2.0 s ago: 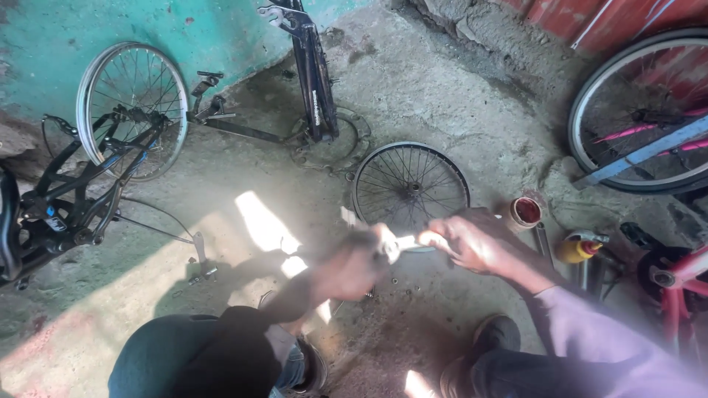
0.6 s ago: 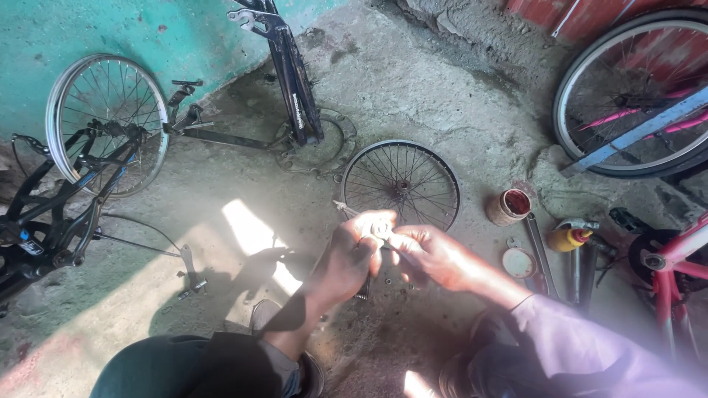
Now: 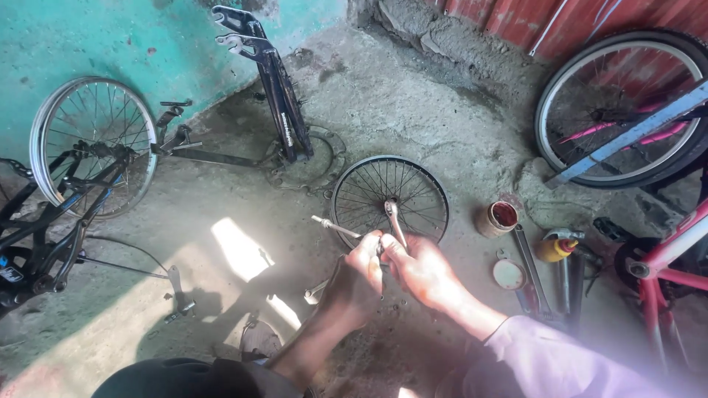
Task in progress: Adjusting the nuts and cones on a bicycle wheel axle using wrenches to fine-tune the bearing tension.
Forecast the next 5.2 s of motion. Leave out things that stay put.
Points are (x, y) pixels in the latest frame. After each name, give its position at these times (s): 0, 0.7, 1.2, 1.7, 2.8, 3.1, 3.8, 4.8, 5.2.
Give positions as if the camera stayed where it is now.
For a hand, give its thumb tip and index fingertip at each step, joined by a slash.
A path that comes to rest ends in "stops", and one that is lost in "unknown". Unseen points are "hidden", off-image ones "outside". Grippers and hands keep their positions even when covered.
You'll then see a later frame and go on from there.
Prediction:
steel wheel axle with nuts and cones: (360, 237) (357, 229) (354, 231) (354, 233) (375, 212) (346, 216) (337, 211) stops
silver combination wrench: (399, 235) (413, 237) (404, 236) (405, 238) (435, 240) (418, 260) (409, 266) (411, 256) (409, 265)
red-handled flat cone wrench: hidden hidden hidden hidden (356, 301) (354, 274) (339, 259) (339, 257) (345, 258)
left hand: (371, 263)/(384, 241) (375, 258)/(381, 226) (373, 258)/(378, 230) (369, 260)/(379, 234) (359, 249)/(355, 243) (331, 216)/(343, 205) (330, 203)/(334, 206) (326, 199)/(324, 210) (325, 197)/(324, 208)
right hand: (388, 242)/(387, 264) (385, 251)/(391, 245) (382, 246)/(386, 252) (384, 250)/(391, 253) (421, 207)/(419, 211) (398, 228)/(399, 232) (393, 228)/(387, 244) (383, 236)/(383, 242) (391, 224)/(382, 248)

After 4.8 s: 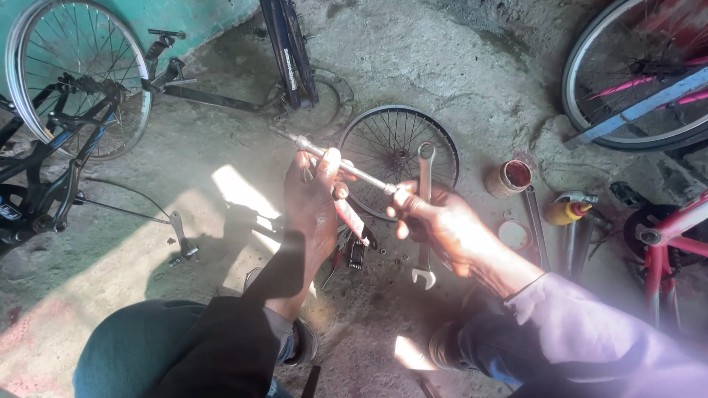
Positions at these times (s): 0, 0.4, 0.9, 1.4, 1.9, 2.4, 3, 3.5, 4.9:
steel wheel axle with nuts and cones: (340, 165) (343, 164) (348, 168) (348, 173) (344, 172) (326, 177) (331, 189) (375, 188) (357, 219)
silver combination wrench: (425, 216) (422, 225) (429, 229) (424, 213) (422, 221) (421, 259) (405, 278) (426, 208) (454, 204)
red-handled flat cone wrench: (347, 214) (354, 216) (361, 220) (358, 223) (357, 222) (347, 238) (350, 244) hidden (284, 211)
left hand: (334, 150)/(332, 162) (333, 147)/(332, 160) (339, 154)/(339, 165) (337, 152)/(339, 169) (328, 152)/(332, 170) (318, 159)/(320, 173) (330, 192)/(326, 191) (372, 190)/(386, 202) (370, 211)/(361, 223)
right hand: (395, 194)/(394, 199) (404, 180)/(394, 206) (416, 170)/(399, 201) (394, 220)/(402, 197) (392, 206)/(396, 208) (405, 244)/(408, 251) (388, 277)/(398, 283) (413, 190)/(413, 192) (410, 204)/(414, 193)

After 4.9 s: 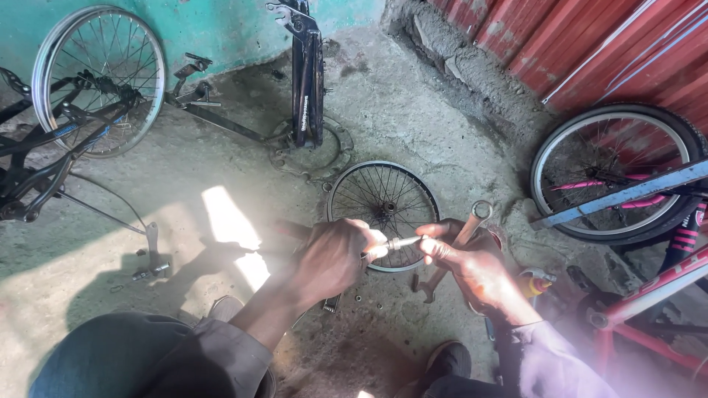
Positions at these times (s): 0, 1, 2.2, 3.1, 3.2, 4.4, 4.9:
silver combination wrench: (454, 250) (448, 263) (455, 268) (465, 246) (458, 251) stops
red-handled flat cone wrench: (299, 233) (295, 239) (307, 219) (308, 217) (307, 221) (304, 217) (310, 220)
right hand: (416, 244)/(418, 236) (421, 237)/(413, 236) (435, 221)/(428, 258) (428, 233)/(432, 263) (432, 228)/(433, 260) (426, 246)/(429, 246) (425, 243)/(431, 248)

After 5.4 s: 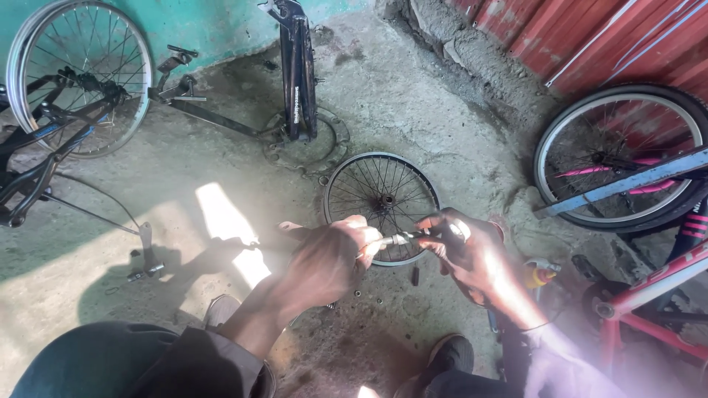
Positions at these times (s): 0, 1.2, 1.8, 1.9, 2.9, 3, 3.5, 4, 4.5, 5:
steel wheel axle with nuts and cones: (367, 244) (363, 244) (391, 214) (378, 212) (355, 219) (353, 218) (349, 218) stops
silver combination wrench: (458, 243) (454, 250) (464, 250) (452, 255) (440, 266) (435, 261) (438, 258) (412, 280) (407, 279) (410, 275)
red-handled flat cone wrench: (297, 232) (296, 212) (355, 317) (366, 309) (351, 269) (348, 276) (348, 274) (341, 287) (345, 278) (339, 281)
left hand: (380, 242)/(368, 259) (369, 248)/(364, 249) (371, 227)/(384, 252) (370, 223)/(383, 235) (356, 211)/(352, 206) (352, 209)/(350, 205) (347, 210)/(349, 206) (346, 217)/(346, 208) (341, 212)/(347, 201) (348, 209)/(348, 197)
right hand: (437, 230)/(424, 231) (419, 247)/(413, 238) (453, 212)/(442, 218) (444, 218)/(432, 218) (419, 227)/(404, 259) (409, 241)/(402, 243) (406, 245)/(410, 261) (391, 282)/(395, 266) (389, 274)/(393, 263) (383, 270)/(390, 262)

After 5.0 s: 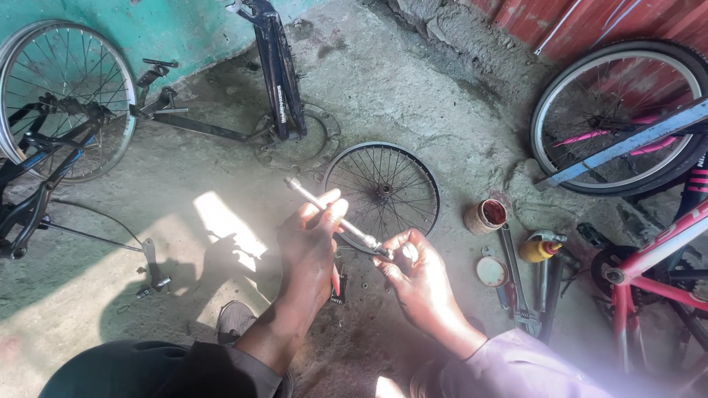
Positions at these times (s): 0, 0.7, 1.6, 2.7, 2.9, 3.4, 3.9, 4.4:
steel wheel axle with nuts and cones: (337, 218) (340, 220) (338, 221) (332, 222) (334, 220) (334, 217) (326, 214) (310, 214)
silver combination wrench: (408, 265) (420, 262) (419, 274) (407, 275) (414, 286) (413, 262) (393, 275) (392, 272)
red-handled flat cone wrench: (335, 279) (338, 275) (341, 293) (345, 277) (347, 280) (346, 277) (344, 259) (337, 264)
left hand: (337, 205)/(337, 192) (332, 211)/(333, 199) (340, 209)/(352, 220) (335, 221)/(352, 221) (338, 219)/(355, 221) (338, 207)/(354, 217) (314, 201)/(331, 203) (295, 202)/(318, 205)
right hand: (381, 263)/(387, 254) (397, 252)/(393, 251) (387, 254)/(389, 256) (394, 262)/(386, 261) (388, 246)/(383, 263) (385, 248)/(387, 250) (358, 277)/(364, 272) (378, 266)/(382, 267)

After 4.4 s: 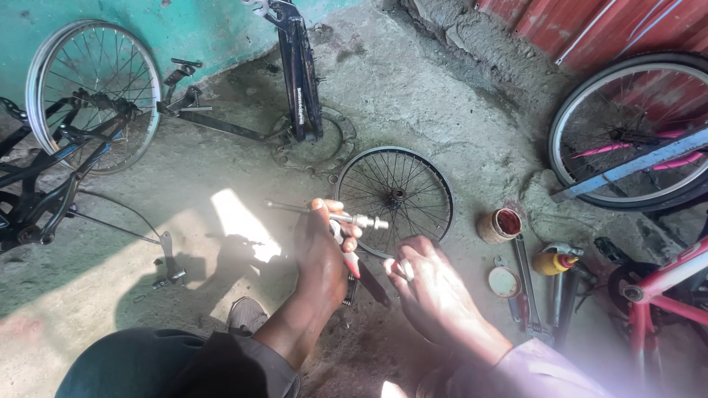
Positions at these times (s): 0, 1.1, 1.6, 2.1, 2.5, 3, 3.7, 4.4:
steel wheel axle with nuts and cones: (330, 214) (332, 205) (343, 211) (354, 214) (351, 212) (355, 214) (352, 213) (353, 220)
silver combination wrench: (408, 276) (358, 234) (355, 250) (359, 251) (358, 253) (363, 258) (361, 257) (361, 263)
red-handled flat cone wrench: (354, 265) (359, 253) (368, 280) (376, 280) (372, 273) (377, 278) (377, 277) (377, 286)
left hand: (317, 203)/(338, 206) (312, 196)/(337, 196) (350, 209)/(357, 201) (359, 207)/(359, 204) (362, 211)/(358, 204) (362, 215)/(359, 208) (361, 213)/(359, 207) (361, 219)/(358, 212)
right hand: (394, 270)/(398, 271) (374, 286)/(393, 284) (394, 257)/(411, 224) (409, 240)/(409, 264) (405, 249)/(408, 250) (410, 242)/(404, 263) (407, 245)/(407, 257) (407, 247)/(402, 272)

